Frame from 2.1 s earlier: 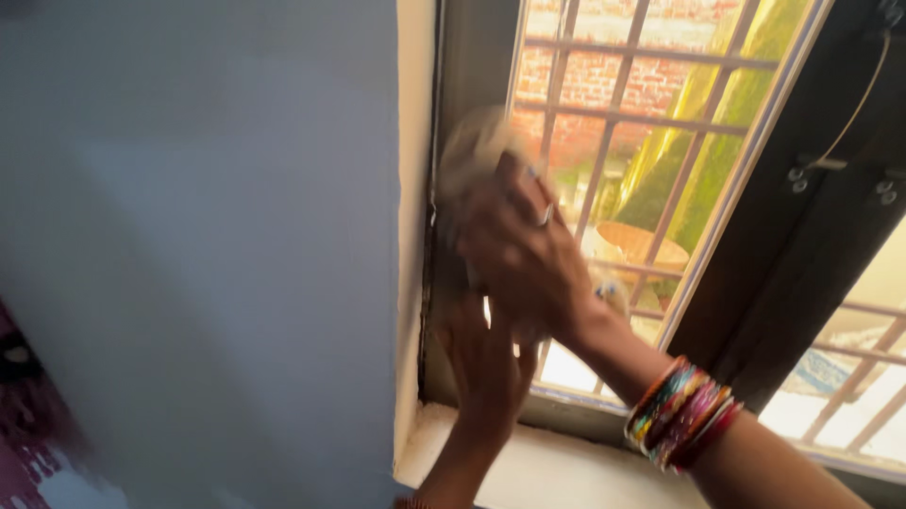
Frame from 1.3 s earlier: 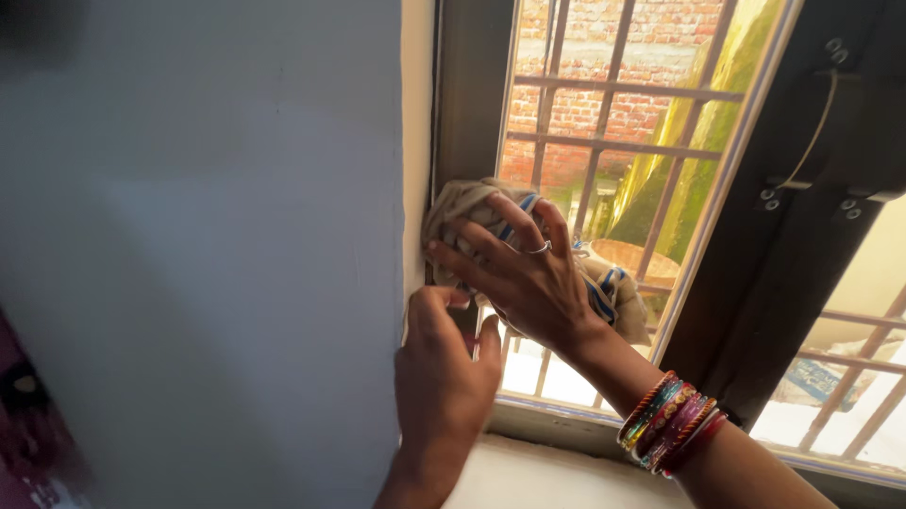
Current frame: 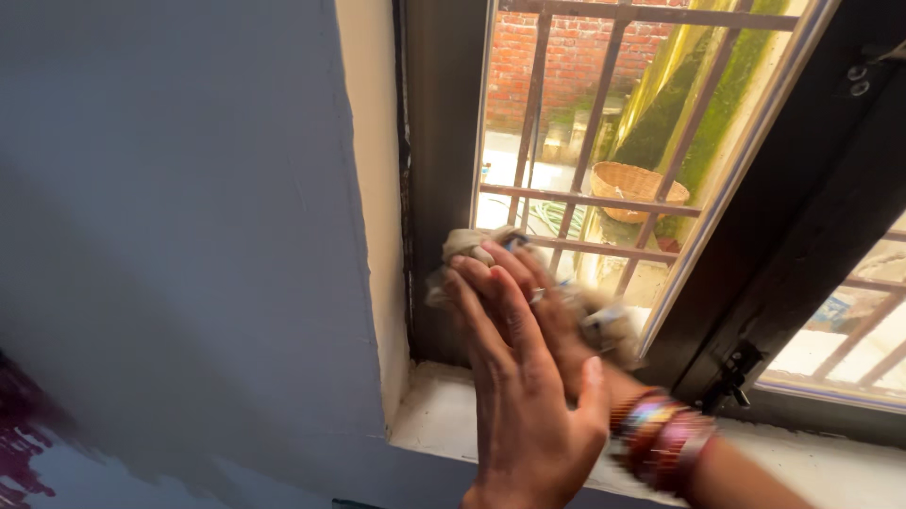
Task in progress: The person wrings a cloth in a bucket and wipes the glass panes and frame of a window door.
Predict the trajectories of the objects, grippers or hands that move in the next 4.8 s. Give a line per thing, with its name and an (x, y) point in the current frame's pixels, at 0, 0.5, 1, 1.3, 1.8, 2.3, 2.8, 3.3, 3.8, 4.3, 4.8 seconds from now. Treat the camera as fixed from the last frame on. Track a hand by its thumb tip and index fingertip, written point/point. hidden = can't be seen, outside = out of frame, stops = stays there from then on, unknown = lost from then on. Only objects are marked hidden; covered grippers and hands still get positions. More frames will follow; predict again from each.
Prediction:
beige cloth with blue stripes: (531, 283) (559, 323) (525, 335) (643, 346) (624, 346) (496, 332) (499, 329) (488, 329) (521, 338) (614, 354) (623, 245)
left hand: (587, 367)/(480, 281) (613, 396)/(516, 338) (547, 399)/(473, 338) (675, 454)/(589, 369) (645, 441)/(571, 367) (523, 406)/(447, 350) (516, 402)/(433, 348) (511, 409)/(432, 352) (543, 438)/(450, 357) (657, 495)/(575, 377) (642, 414)/(576, 322)
right hand: (487, 325)/(460, 288) (537, 370)/(486, 342) (484, 375)/(445, 354) (595, 401)/(567, 375) (564, 399)/(539, 376) (467, 380)/(422, 362) (449, 371)/(431, 353) (446, 376)/(423, 358) (471, 389)/(433, 364) (574, 403)/(539, 378) (585, 257)/(587, 221)

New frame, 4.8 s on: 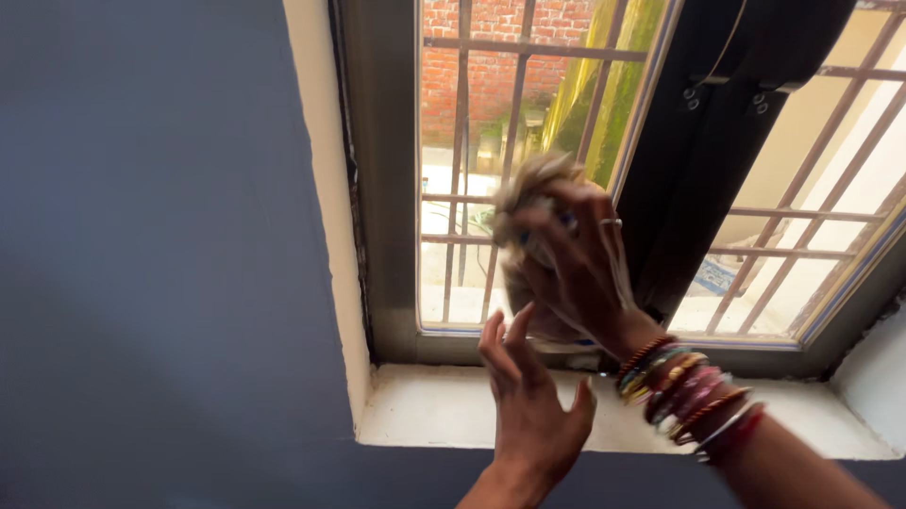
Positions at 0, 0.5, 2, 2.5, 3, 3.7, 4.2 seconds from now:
beige cloth with blue stripes: (545, 240) (526, 271) (557, 319) (553, 326) (495, 324) (491, 325) (521, 274)
left hand: (575, 375)/(516, 306) (506, 269)/(530, 244) (538, 365)/(584, 361) (548, 338)/(566, 335) (519, 318)/(531, 299) (498, 318)/(501, 307) (478, 329)/(466, 275)
right hand: (518, 253)/(516, 223) (537, 278)/(576, 255) (581, 341)/(567, 329) (560, 331)/(558, 329) (524, 322)/(537, 312) (514, 325)/(525, 303) (507, 339)/(467, 310)

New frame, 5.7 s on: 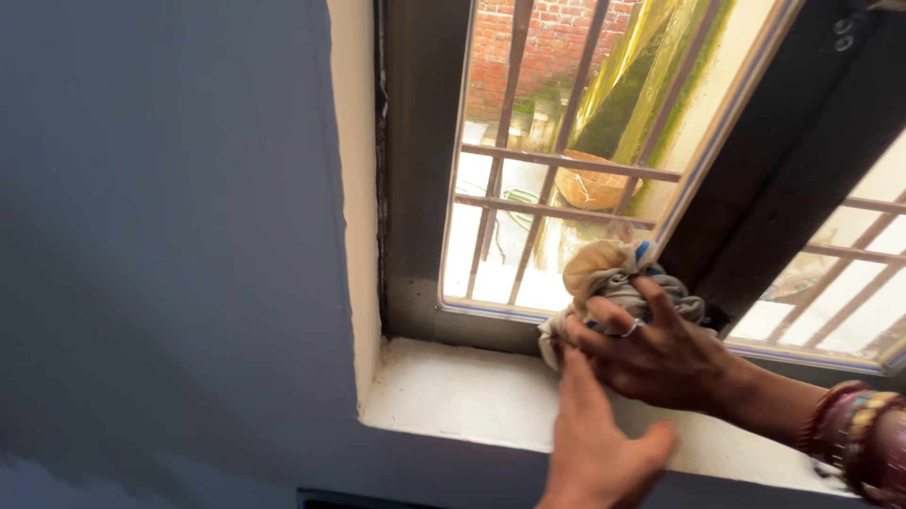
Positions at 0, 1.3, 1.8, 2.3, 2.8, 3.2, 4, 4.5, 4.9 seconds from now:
beige cloth with blue stripes: (616, 294) (579, 304) (584, 298) (540, 127) (542, 26) (487, 233) (532, 38) (486, 260) (763, 185)
left hand: (661, 424)/(562, 339) (596, 413)/(521, 313) (595, 410)/(525, 298) (519, 269)/(472, 144) (589, 162)/(486, 45) (554, 296)/(438, 234) (594, 166)/outside (560, 326)/(444, 287) (856, 298)/(726, 157)
right hand: (584, 351)/(562, 338) (527, 349)/(511, 309) (528, 338)/(525, 299) (475, 198)/(479, 149) (483, 166)/(484, 102) (458, 269)/(449, 219) (478, 246)/(474, 187) (489, 265)/(490, 210) (672, 233)/(683, 173)

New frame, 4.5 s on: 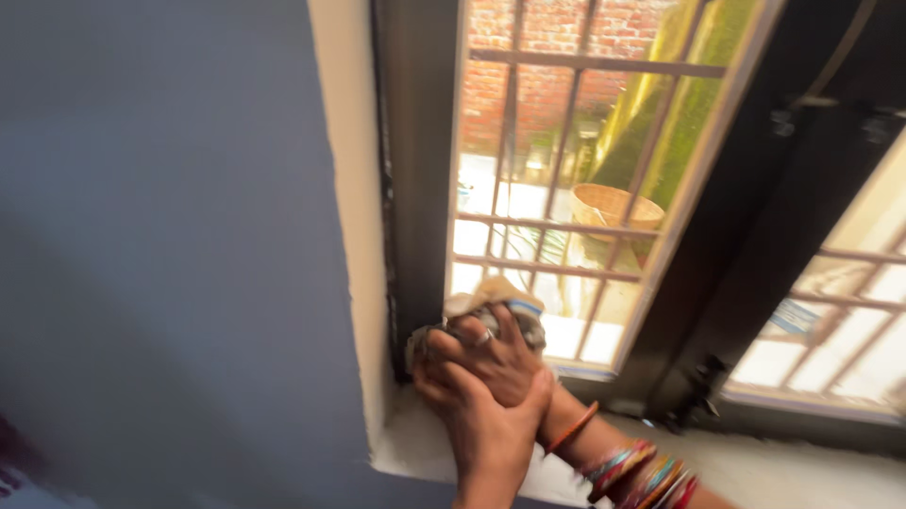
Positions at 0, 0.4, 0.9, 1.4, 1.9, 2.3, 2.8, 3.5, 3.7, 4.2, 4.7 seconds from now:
beige cloth with blue stripes: (484, 322) (718, 259) (647, 320) (651, 192) (680, 39) (568, 256) (565, 109) (542, 124) (518, 302) (598, 356) (589, 338)
left hand: (554, 382)/(448, 347) (799, 366)/(667, 248) (708, 420)/(628, 291) (666, 258)/(633, 152) (687, 184)/(600, 10) (587, 348)/(493, 227) (566, 135)/(522, 64) (513, 164)/(483, 103) (508, 342)/(476, 296) (574, 408)/(536, 349) (568, 393)/(525, 339)
right hand: (487, 327)/(484, 279) (653, 294)/(655, 243) (566, 300)/(568, 252) (546, 217)/(556, 171) (607, 85)/(617, 15) (522, 303)/(508, 247) (554, 174)/(606, 112) (525, 198)/(519, 145) (525, 348)/(485, 311) (583, 398)/(554, 366) (567, 400)/(538, 357)

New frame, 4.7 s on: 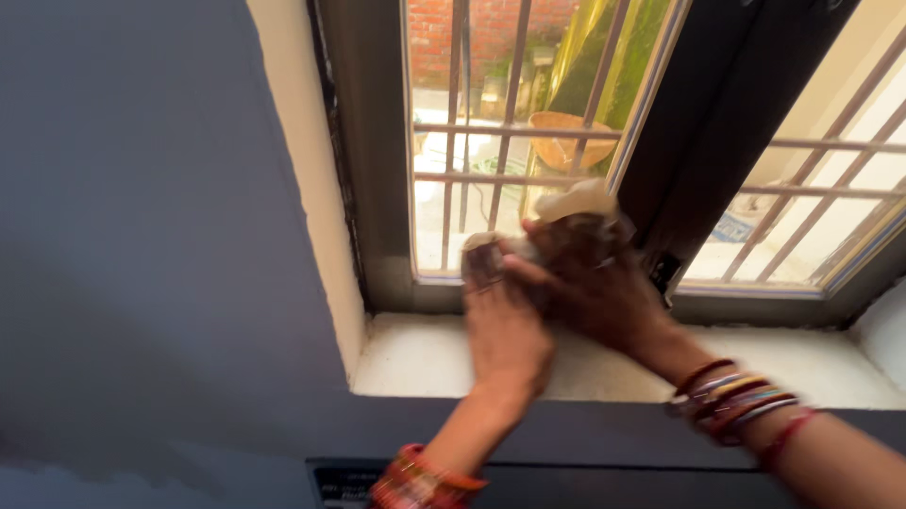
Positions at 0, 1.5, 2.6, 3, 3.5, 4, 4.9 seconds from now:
beige cloth with blue stripes: (552, 240) (823, 137) (823, 217) (863, 232) outside outside (857, 272)
left hand: (533, 296)/(490, 248) (781, 174)/(847, 104) (793, 246)/(824, 195) (875, 258)/outside outside outside (894, 290)/(898, 298)
right hand: (533, 303)/(503, 261) (754, 184)/(878, 117) (740, 266)/(832, 200) (771, 248)/(873, 241) (890, 192)/outside (893, 250)/outside (869, 252)/(868, 282)

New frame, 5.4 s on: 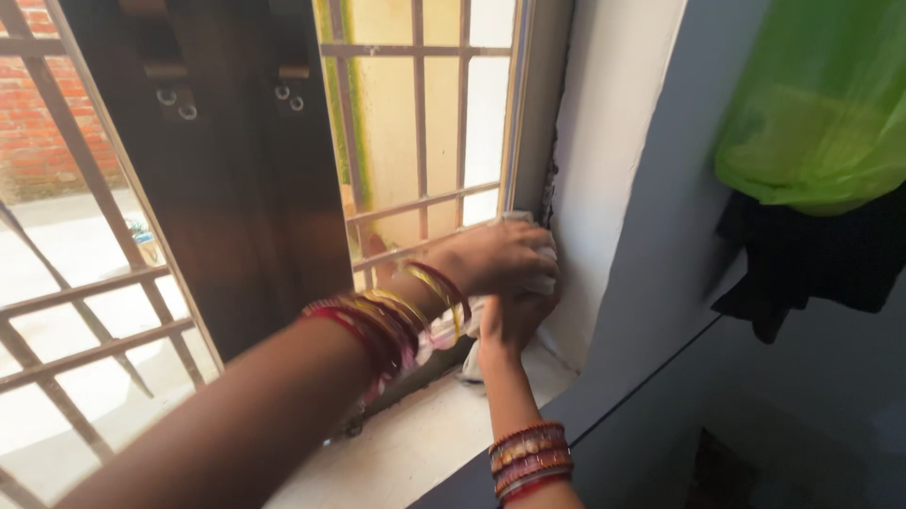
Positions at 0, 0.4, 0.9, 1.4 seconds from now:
beige cloth with blue stripes: (510, 276) (511, 279) (458, 324) (444, 347)
left hand: (527, 279)/(543, 277) (528, 286)/(546, 288) (487, 327)/(495, 324) (471, 351)/(476, 342)
right hand: (498, 258)/(543, 265) (504, 268)/(534, 283) (441, 298)/(447, 314) (435, 322)/(422, 324)

